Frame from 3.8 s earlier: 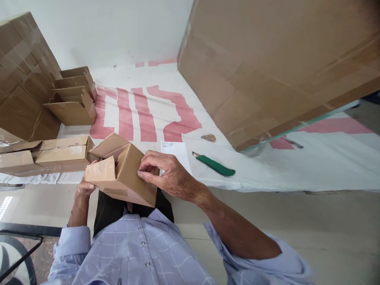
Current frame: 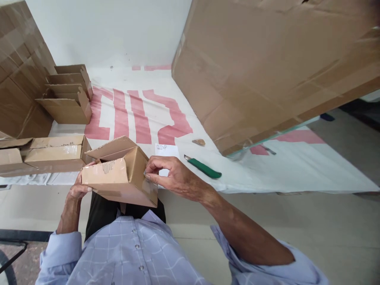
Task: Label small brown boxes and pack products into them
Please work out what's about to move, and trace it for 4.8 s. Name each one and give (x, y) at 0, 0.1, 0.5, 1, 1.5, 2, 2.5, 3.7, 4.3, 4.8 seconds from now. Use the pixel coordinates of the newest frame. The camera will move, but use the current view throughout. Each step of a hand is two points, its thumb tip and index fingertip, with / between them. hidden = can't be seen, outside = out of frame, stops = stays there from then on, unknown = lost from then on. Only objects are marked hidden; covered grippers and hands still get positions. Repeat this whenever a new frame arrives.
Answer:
small brown cardboard box: (121, 174) (121, 174) (120, 173) (121, 171) (120, 172) (120, 176) (129, 188) (122, 173) stops
left hand: (91, 189)/(94, 165) (91, 189)/(94, 165) (91, 188)/(94, 163) (92, 187)/(94, 162) (91, 187)/(93, 163) (92, 192)/(94, 168) (93, 202)/(94, 175) (90, 190)/(93, 166) stops
right hand: (147, 176)/(150, 179) (148, 175)/(150, 179) (147, 175)/(151, 178) (149, 172)/(152, 176) (146, 175)/(149, 176) (147, 174)/(152, 181) (141, 181)/(150, 186) (148, 173)/(152, 178) (149, 170)/(153, 175) (147, 174)/(151, 176)

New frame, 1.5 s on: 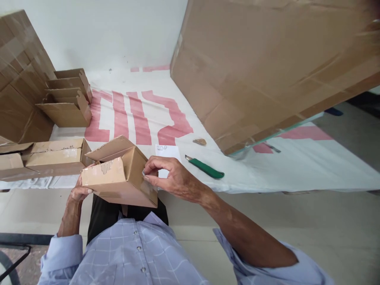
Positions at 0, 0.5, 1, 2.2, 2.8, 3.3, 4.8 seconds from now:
small brown cardboard box: (121, 174) (120, 178) (129, 191) (122, 175) (122, 175) (122, 176) (117, 176)
small white and blue sticker: (144, 173) hidden hidden (141, 172) (144, 174) (143, 175) (170, 144)
left hand: (91, 191)/(93, 166) (92, 195)/(95, 171) (93, 205)/(95, 178) (91, 193)/(94, 169) (91, 193)/(93, 169) (91, 193)/(94, 168) (88, 189)/(88, 169)
right hand: (145, 177)/(148, 178) (147, 177)/(152, 183) (141, 183)/(149, 188) (147, 175)/(151, 181) (148, 172)/(153, 177) (146, 176)/(150, 178) (171, 146)/(169, 149)

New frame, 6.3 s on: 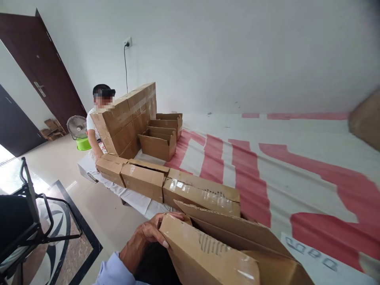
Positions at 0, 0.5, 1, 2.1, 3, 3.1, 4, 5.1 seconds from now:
small brown cardboard box: (229, 252) (214, 253) (201, 247) (195, 221) (199, 222) (199, 222) (202, 222) (203, 226)
small white and blue sticker: hidden (266, 284) (232, 254) (256, 247) (262, 251) (262, 253) (271, 256) (270, 260)
left hand: (167, 252)/(179, 222) (154, 241)/(164, 212) (148, 228)/(155, 205) (159, 214)/(164, 193) (161, 215)/(167, 193) (161, 215)/(167, 193) (163, 216)/(170, 195) (162, 218)/(168, 194)

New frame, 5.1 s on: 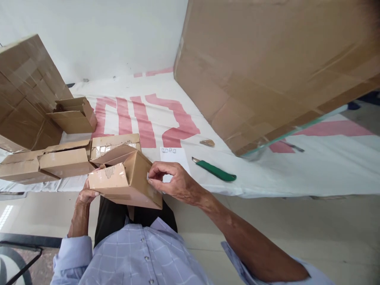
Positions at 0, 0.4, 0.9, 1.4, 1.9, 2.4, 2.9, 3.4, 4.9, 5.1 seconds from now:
small brown cardboard box: (126, 177) (126, 177) (127, 177) (127, 177) (127, 177) (127, 181) (125, 179) (125, 182) (137, 176) (146, 177)
small white and blue sticker: (148, 177) (149, 175) (152, 175) (151, 176) (152, 176) (157, 178) (189, 151) (181, 148) hidden hidden
left hand: (98, 193)/(98, 170) (99, 193)/(99, 171) (100, 193)/(100, 171) (99, 193)/(99, 170) (99, 194)/(99, 171) (99, 193)/(100, 169) (98, 189)/(98, 168) (99, 187)/(98, 169) (94, 208)/(88, 160) (121, 227)/(99, 162)
right hand: (149, 180)/(152, 182) (152, 180)/(154, 185) (155, 180)/(158, 185) (157, 181)/(160, 184) (155, 179)/(158, 186) (160, 179)/(165, 185) (189, 152)/(189, 156) (182, 147)/(180, 150) (166, 187)/(157, 163) (177, 183)/(161, 175)

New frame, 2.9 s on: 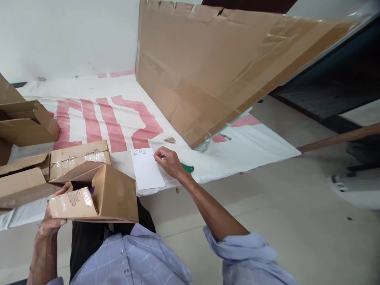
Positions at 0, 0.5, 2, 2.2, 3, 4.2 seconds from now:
small brown cardboard box: (98, 196) (98, 199) (107, 196) (117, 193) (96, 196) (94, 207)
small white and blue sticker: (156, 155) (149, 152) hidden hidden (147, 152) (147, 152)
left hand: (64, 218)/(64, 190) (65, 215)/(64, 191) (50, 259)/(44, 188) (88, 279)/(56, 191) (89, 248)/(61, 200) (114, 237)/(82, 187)
right hand: (156, 156)/(156, 160) (150, 151)/(149, 154) (139, 201)/(128, 174) (149, 190)/(134, 184) (118, 202)/(118, 190) (89, 199)/(94, 205)

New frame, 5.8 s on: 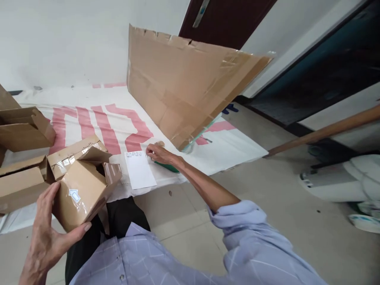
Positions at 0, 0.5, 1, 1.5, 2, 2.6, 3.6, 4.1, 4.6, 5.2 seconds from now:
small brown cardboard box: (83, 187) (87, 185) (86, 185) (94, 189) (92, 194) (93, 193) (99, 193) (99, 194) (96, 193) (101, 196)
left hand: (83, 214)/(59, 181) (85, 209)/(63, 175) (88, 208)/(65, 175) (99, 220)/(71, 181) (106, 222)/(77, 181) (106, 221)/(78, 181) (110, 219)/(84, 182) (112, 221)/(84, 184) (109, 219)/(80, 184) (113, 216)/(81, 191)
right hand: (150, 153)/(150, 155) (146, 151)/(147, 152) (145, 152)/(145, 152) (123, 151)/(119, 152) (88, 192)/(92, 194) (90, 192)/(97, 195) (95, 192)/(101, 197) (95, 195)/(101, 201) (99, 195)/(97, 202) (103, 201)/(95, 203)

